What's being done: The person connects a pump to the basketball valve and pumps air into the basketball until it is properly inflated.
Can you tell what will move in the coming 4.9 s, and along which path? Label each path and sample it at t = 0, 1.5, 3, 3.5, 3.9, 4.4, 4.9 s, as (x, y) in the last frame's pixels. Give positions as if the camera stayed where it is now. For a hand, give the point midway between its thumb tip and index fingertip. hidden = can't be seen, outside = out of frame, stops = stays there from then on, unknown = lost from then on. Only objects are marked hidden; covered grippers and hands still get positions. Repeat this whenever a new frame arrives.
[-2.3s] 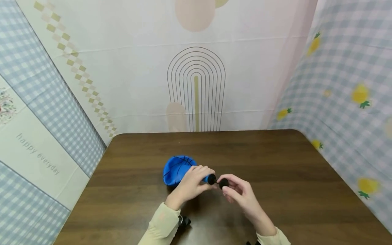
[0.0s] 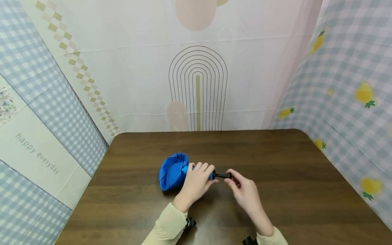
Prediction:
deflated blue basketball: (173, 171) (173, 171) (177, 175) (171, 173) (176, 173) (172, 172) (181, 171)
blue and black hand pump: (207, 174) (207, 173) (212, 180) (205, 174) (210, 178) (204, 173) (212, 180)
left hand: (217, 175) (216, 176) (223, 184) (213, 178) (222, 181) (214, 176) (223, 183)
right hand: (227, 176) (242, 179) (226, 182) (242, 178) (224, 182) (243, 177) (224, 181)

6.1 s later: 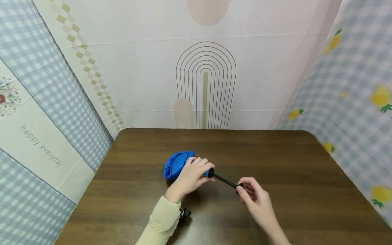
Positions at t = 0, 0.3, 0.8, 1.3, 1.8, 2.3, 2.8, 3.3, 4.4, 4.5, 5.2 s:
right hand: (238, 186) (235, 182) (237, 181) (232, 183) (237, 188) (226, 182) (239, 182) (226, 179) (222, 182) (224, 181) (223, 176)

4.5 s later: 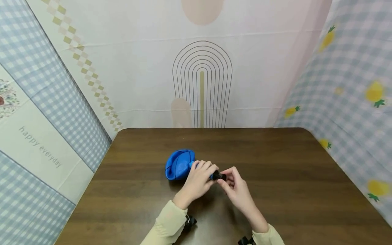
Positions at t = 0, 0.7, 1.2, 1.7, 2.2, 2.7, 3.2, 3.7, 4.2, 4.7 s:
blue and black hand pump: (209, 174) (206, 168) (202, 162) (210, 171) (204, 163) (208, 172) (200, 167) (211, 174) (203, 171) (206, 172)
left hand: (220, 175) (216, 169) (212, 165) (220, 172) (213, 166) (220, 174) (210, 169) (220, 175) (214, 173) (215, 173)
right hand: (222, 177) (221, 172) (235, 171) (221, 174) (236, 171) (221, 175) (231, 174) (226, 179) (227, 176) (227, 180)

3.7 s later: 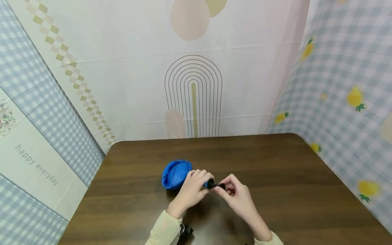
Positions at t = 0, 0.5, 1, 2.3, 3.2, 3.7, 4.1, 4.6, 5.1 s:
deflated blue basketball: (177, 175) (170, 177) (172, 174) (174, 175) (169, 175) (176, 174) (169, 174) (179, 176) (171, 173)
blue and black hand pump: (206, 182) (198, 180) (200, 180) (200, 178) (196, 176) (204, 183) (196, 175) (207, 187) (197, 180)
left hand: (215, 183) (209, 181) (210, 182) (211, 179) (206, 177) (213, 183) (206, 176) (217, 188) (205, 181)

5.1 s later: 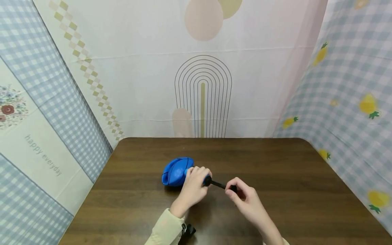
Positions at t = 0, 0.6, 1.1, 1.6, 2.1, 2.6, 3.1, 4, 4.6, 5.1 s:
deflated blue basketball: (178, 171) (181, 171) (186, 172) (182, 170) (184, 171) (182, 171) (182, 171) (180, 171) (175, 171) (184, 173)
blue and black hand pump: (204, 179) (207, 178) (210, 184) (204, 177) (207, 184) (203, 182) (208, 186) (208, 186) (200, 180) (210, 188)
left hand: (211, 181) (218, 181) (219, 186) (213, 179) (216, 186) (213, 183) (216, 188) (214, 188) (208, 182) (219, 190)
right hand: (227, 190) (228, 190) (214, 188) (220, 195) (211, 191) (219, 202) (216, 193) (216, 192) (232, 187) (220, 193)

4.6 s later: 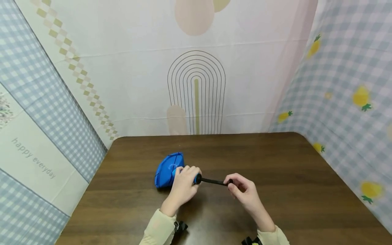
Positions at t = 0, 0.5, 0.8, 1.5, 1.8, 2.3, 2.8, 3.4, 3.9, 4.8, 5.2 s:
deflated blue basketball: (170, 170) (179, 172) (170, 168) (175, 169) (169, 169) (178, 171) (168, 168) (173, 169) (174, 171) (169, 168) (176, 170)
blue and black hand pump: (195, 178) (205, 186) (193, 176) (201, 183) (192, 176) (205, 185) (193, 175) (199, 181) (202, 184) (193, 179) (201, 185)
left hand: (203, 180) (214, 188) (200, 177) (212, 185) (204, 178) (216, 187) (203, 177) (209, 183) (213, 185) (201, 181) (210, 188)
right hand: (227, 184) (215, 190) (222, 190) (214, 187) (226, 184) (217, 186) (226, 184) (217, 188) (218, 188) (213, 189) (214, 192)

